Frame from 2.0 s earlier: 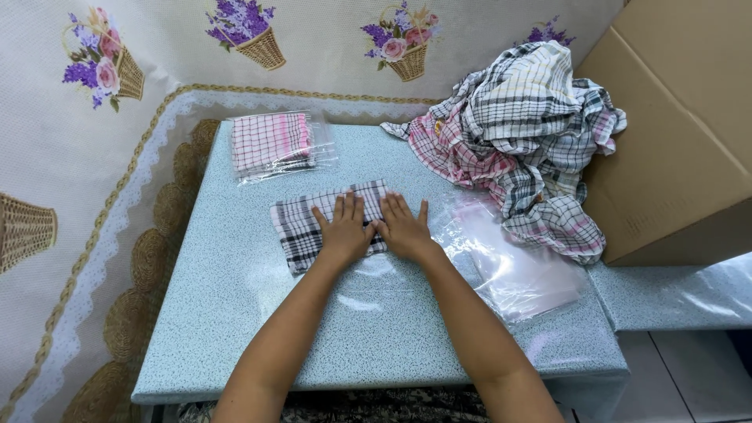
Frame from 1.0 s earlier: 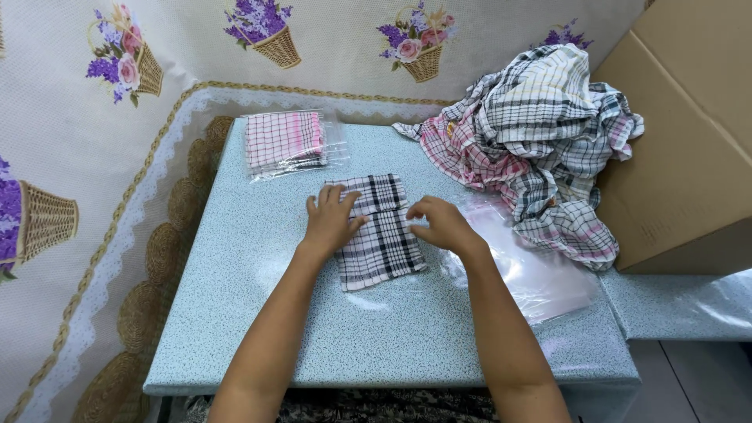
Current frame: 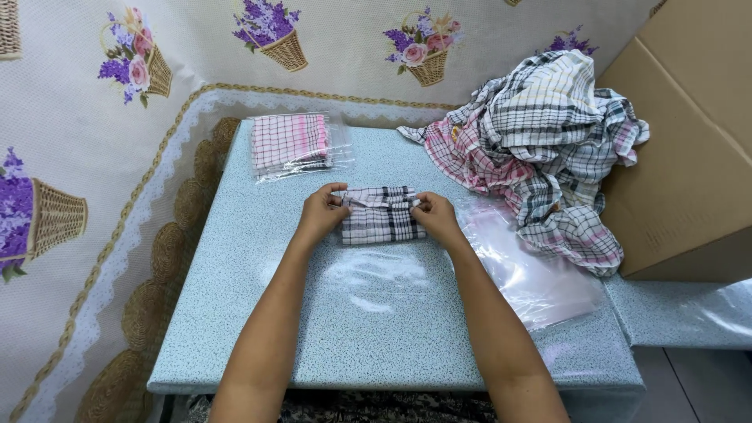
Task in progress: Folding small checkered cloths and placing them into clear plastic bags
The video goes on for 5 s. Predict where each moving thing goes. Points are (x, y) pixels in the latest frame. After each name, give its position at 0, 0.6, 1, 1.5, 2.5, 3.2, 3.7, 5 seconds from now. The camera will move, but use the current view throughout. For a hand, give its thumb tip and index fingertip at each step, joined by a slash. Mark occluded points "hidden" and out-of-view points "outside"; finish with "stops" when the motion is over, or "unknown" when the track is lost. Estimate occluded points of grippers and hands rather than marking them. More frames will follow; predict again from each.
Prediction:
black and white checkered cloth: (381, 216) (381, 216) (382, 216) (380, 216) (378, 217) (379, 216) (378, 216) (384, 253)
left hand: (347, 212)/(345, 189) (345, 209)/(343, 196) (345, 204)/(341, 191) (346, 207)/(342, 193) (331, 195)/(332, 180) (345, 202)/(340, 202) (357, 201)/(349, 181) (386, 252)/(384, 231)
right hand: (413, 210)/(414, 200) (417, 208)/(421, 201) (417, 206)/(422, 200) (416, 212)/(422, 204) (416, 199)/(414, 187) (413, 198)/(415, 200) (400, 195)/(399, 176) (408, 205)/(400, 187)

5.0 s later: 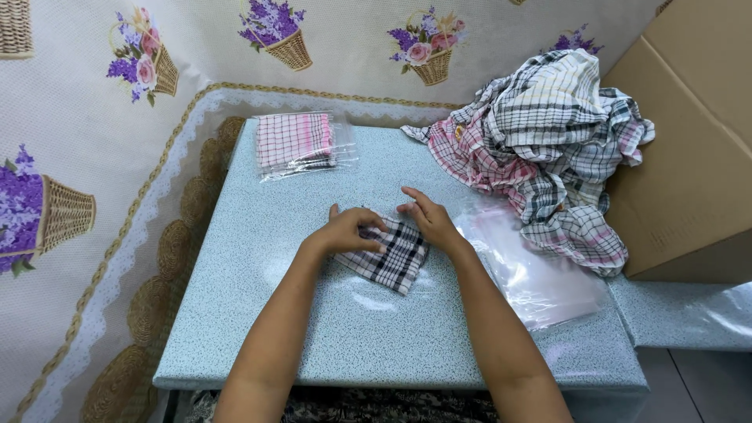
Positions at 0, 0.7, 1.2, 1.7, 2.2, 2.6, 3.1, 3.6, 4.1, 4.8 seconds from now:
black and white checkered cloth: (385, 253) (379, 272) (411, 238) (441, 228) (440, 227) (441, 228) (436, 223) (407, 230) (405, 232) (400, 237)
clear plastic bag: hidden (395, 204) (349, 218) (331, 214) (324, 210) (337, 216) (340, 216) (339, 215) (335, 217) (332, 218)
left hand: (387, 251)/(385, 231) (355, 215)/(351, 212) (362, 241)/(341, 216) (361, 216)/(353, 199) (348, 200)/(346, 199) (351, 211)/(361, 206) (350, 228)/(358, 207) (354, 219)/(357, 214) stops
right hand: (409, 204)/(402, 187) (381, 226)/(375, 211) (406, 216)/(414, 195) (377, 224)/(384, 199) (369, 240)/(372, 217) (408, 217)/(418, 198) (410, 206)/(413, 186) (374, 236)/(370, 213) (369, 246)/(362, 225) (364, 245)/(358, 220)

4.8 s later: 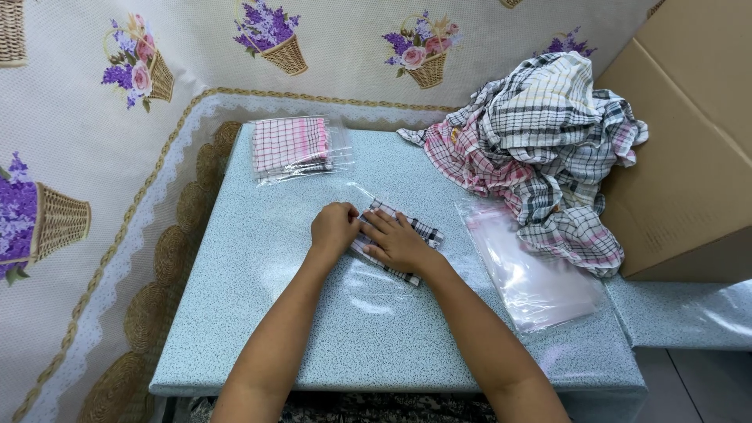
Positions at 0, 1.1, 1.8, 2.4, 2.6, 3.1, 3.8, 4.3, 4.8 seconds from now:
black and white checkered cloth: (397, 240) (395, 235) (395, 231) (394, 228) (390, 229) (387, 227) (390, 221) (388, 223) (383, 221)
left hand: (352, 221)/(356, 217) (354, 226)/(360, 215) (371, 226)/(363, 205) (364, 222)/(359, 201) (367, 225)/(362, 205) (362, 229)/(362, 203) (377, 237)/(365, 210) (366, 233)/(362, 205) (361, 227)/(361, 223)
right hand: (361, 248)/(355, 223) (352, 247)/(357, 216) (415, 222)/(434, 205) (417, 230)/(435, 215) (414, 229)/(430, 213) (391, 239)/(377, 238) (384, 256)/(378, 254) (413, 233)/(424, 249) (411, 231)/(418, 244)

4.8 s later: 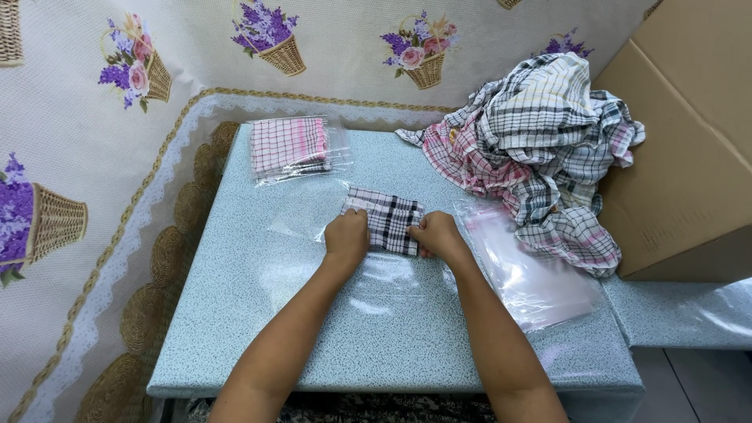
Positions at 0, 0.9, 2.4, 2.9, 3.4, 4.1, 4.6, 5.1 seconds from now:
black and white checkered cloth: (382, 221) (382, 218) (379, 217) (376, 216) (367, 216) (364, 218) (363, 217) (355, 216)
clear plastic bag: (316, 213) (317, 212) (320, 210) (325, 210) (345, 214) (353, 219) stops
left hand: (360, 227)/(360, 223) (360, 221)/(368, 208) (362, 234)/(359, 233) (362, 231)/(363, 230) (376, 227)/(381, 220) (386, 227)/(372, 208) (375, 227)/(374, 207) (383, 223)/(384, 206)
right hand: (410, 230)/(417, 244) (410, 232)/(419, 230) (408, 230)/(417, 232) (406, 228)/(414, 230) (402, 225)/(406, 225) (398, 226)/(401, 220) (398, 222)/(401, 216) (395, 220)/(392, 215)

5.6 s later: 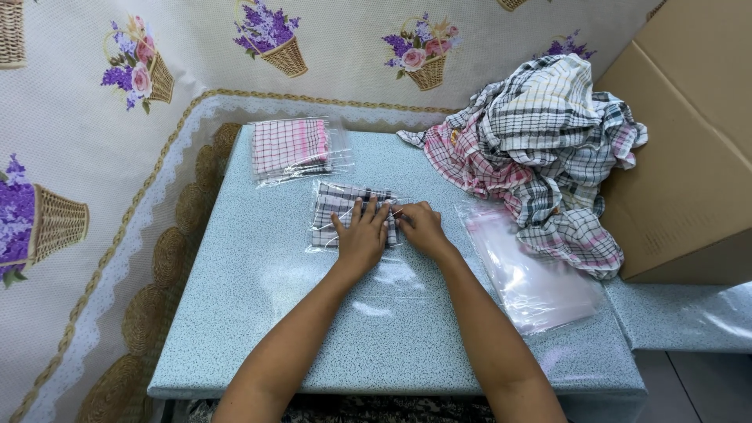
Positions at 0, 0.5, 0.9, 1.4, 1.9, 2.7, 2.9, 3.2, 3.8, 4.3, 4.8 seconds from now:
black and white checkered cloth: (355, 216) (357, 218) (360, 223) (369, 238) (388, 192) (386, 238) (387, 238) (386, 238) (384, 222) (344, 228) (310, 228)
clear plastic bag: (357, 217) (359, 219) (362, 221) (372, 235) (388, 190) (386, 236) (387, 236) (386, 236) (384, 218) (341, 232) (307, 232)
left hand: (385, 223)/(388, 206) (375, 225)/(367, 205) (377, 223)/(357, 213) (365, 216)/(357, 209) (371, 201)/(358, 178) (381, 227)/(377, 207) (378, 226)/(373, 209) (372, 226)/(366, 213) (357, 201)/(353, 197) (302, 209)/(318, 199) (324, 228)/(329, 222)
right hand: (398, 221)/(391, 211) (404, 218)/(396, 211) (389, 222)/(387, 211) (403, 214)/(423, 205) (408, 200)/(436, 166) (382, 222)/(391, 202) (388, 221)/(397, 205) (394, 222)/(403, 212) (412, 197)/(417, 199) (386, 246)/(374, 250) (400, 230)/(390, 225)

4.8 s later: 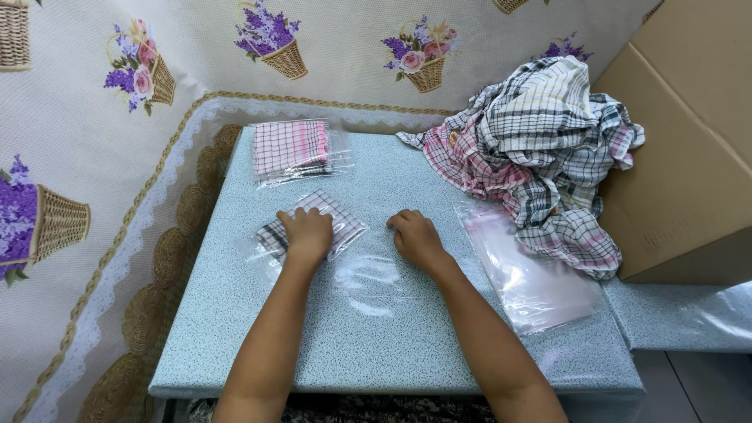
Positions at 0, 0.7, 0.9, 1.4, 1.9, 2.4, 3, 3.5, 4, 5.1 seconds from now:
black and white checkered cloth: (310, 230) (303, 237) (281, 241) (252, 233) (238, 232) (245, 230) (245, 230) (239, 228) (216, 180) (294, 144)
clear plastic bag: (307, 234) (299, 233) (280, 236) (253, 229) (239, 227) (246, 226) (246, 226) (240, 224) (219, 174) (301, 144)
left hand: (324, 230)/(328, 224) (324, 254)/(327, 231) (303, 246)/(299, 231) (297, 232)/(288, 206) (303, 213)/(276, 202) (320, 204)/(291, 182) (324, 162)/(327, 165) (307, 202)/(274, 174) (217, 181)/(216, 178) (354, 210)/(352, 180)
right hand: (399, 232)/(389, 227) (398, 233)/(390, 229) (398, 233)/(390, 229) (398, 233)/(390, 230) (396, 233)/(390, 230) (397, 233)/(391, 230) (394, 230)/(388, 228) (395, 229)/(388, 227) (395, 230)/(389, 228) (423, 219)/(420, 211)

